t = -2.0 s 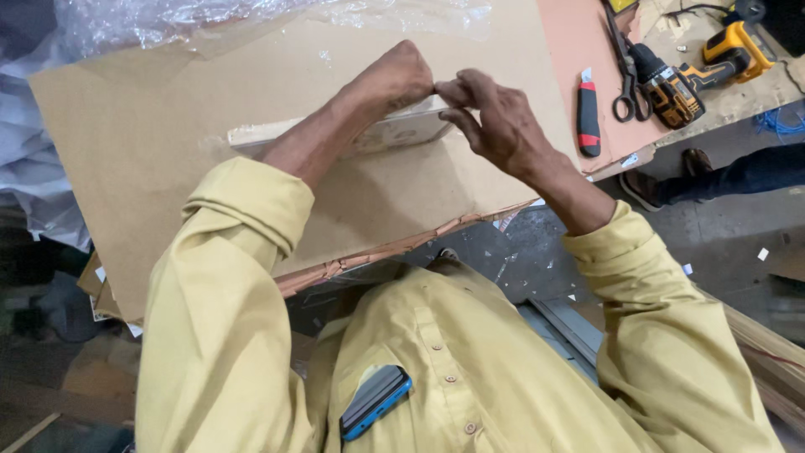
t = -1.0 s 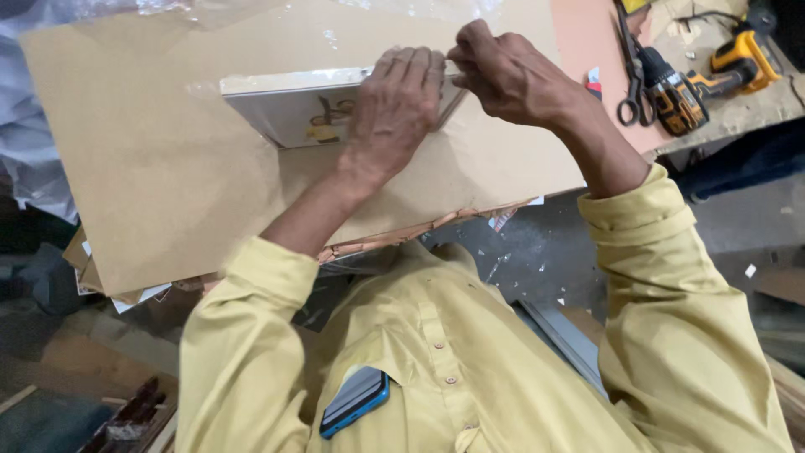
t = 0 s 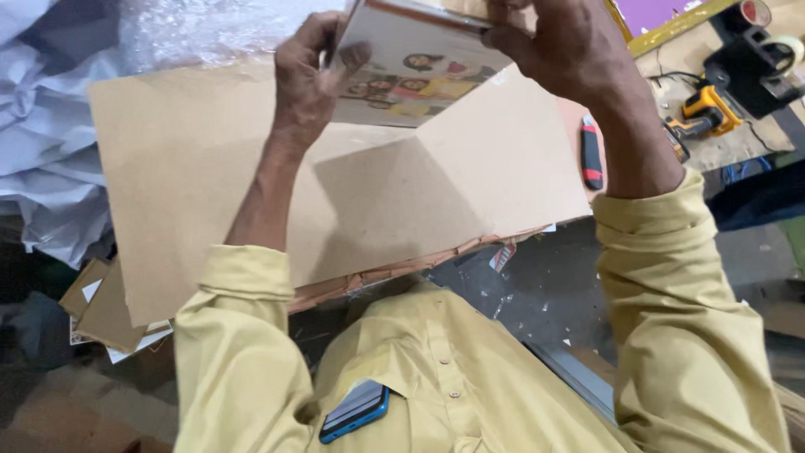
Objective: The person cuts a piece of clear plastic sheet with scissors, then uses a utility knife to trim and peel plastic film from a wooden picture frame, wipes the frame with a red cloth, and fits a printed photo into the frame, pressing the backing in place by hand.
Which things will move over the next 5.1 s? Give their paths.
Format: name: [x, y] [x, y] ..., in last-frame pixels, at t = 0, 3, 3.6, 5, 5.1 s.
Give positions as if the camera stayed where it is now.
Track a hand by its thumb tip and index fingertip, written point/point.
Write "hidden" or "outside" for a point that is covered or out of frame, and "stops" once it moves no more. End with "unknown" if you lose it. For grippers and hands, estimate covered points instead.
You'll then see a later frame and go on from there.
picture frame with family print and clear film: [415, 69] [382, 79] [380, 78] stops
left hand: [368, 52]/[357, 34] [324, 6]/outside outside [347, 30]/[310, 23] [342, 24]/[306, 23]
right hand: [478, 40]/[483, 21] outside [341, 16]/[354, 18] [351, 3]/[348, 3] [346, 3]/[356, 6]

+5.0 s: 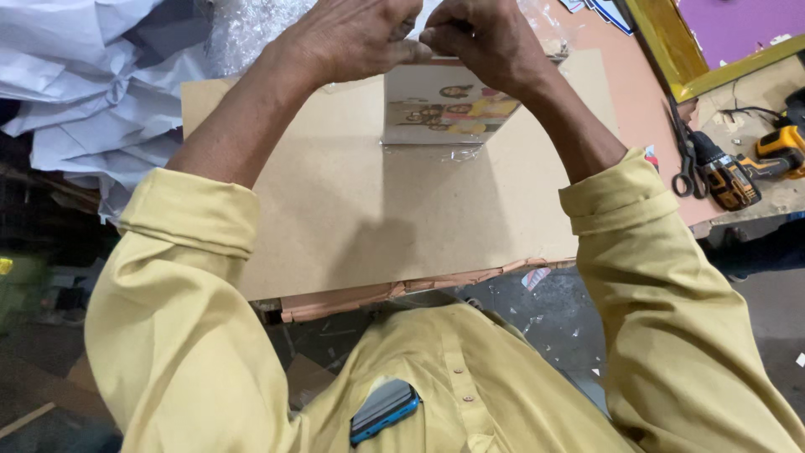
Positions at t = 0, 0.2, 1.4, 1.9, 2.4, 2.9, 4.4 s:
picture frame with family print and clear film: [447, 101] [447, 103] [441, 104] [458, 101] [456, 102] [470, 96] [459, 97]
left hand: [426, 57]/[391, 48] [421, 51]/[387, 49] [376, 23]/[359, 22] [401, 67]/[398, 73] [501, 66]/[502, 23] [524, 34]/[514, 34] [507, 27]/[494, 22]
right hand: [433, 32]/[430, 32] [429, 33]/[437, 35] [426, 63]/[433, 30] [506, 10]/outside [552, 31]/[547, 27] [549, 31]/[551, 19] [538, 47]/[553, 17]

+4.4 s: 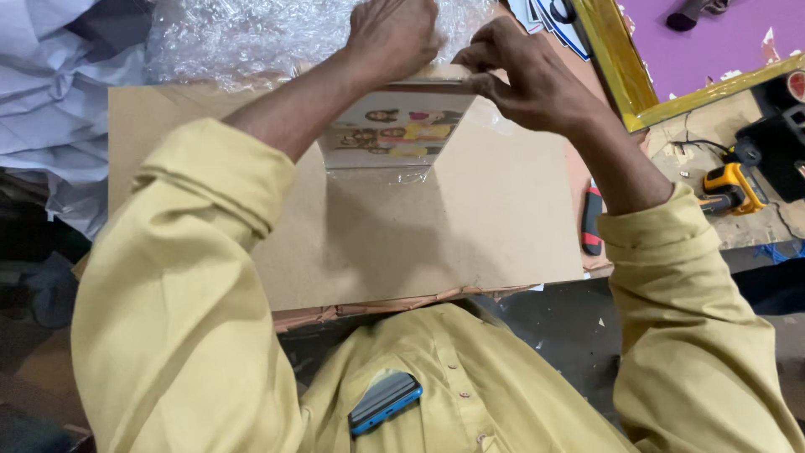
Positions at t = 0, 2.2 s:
right hand: [467, 78]/[480, 49] [435, 53]/[439, 47]

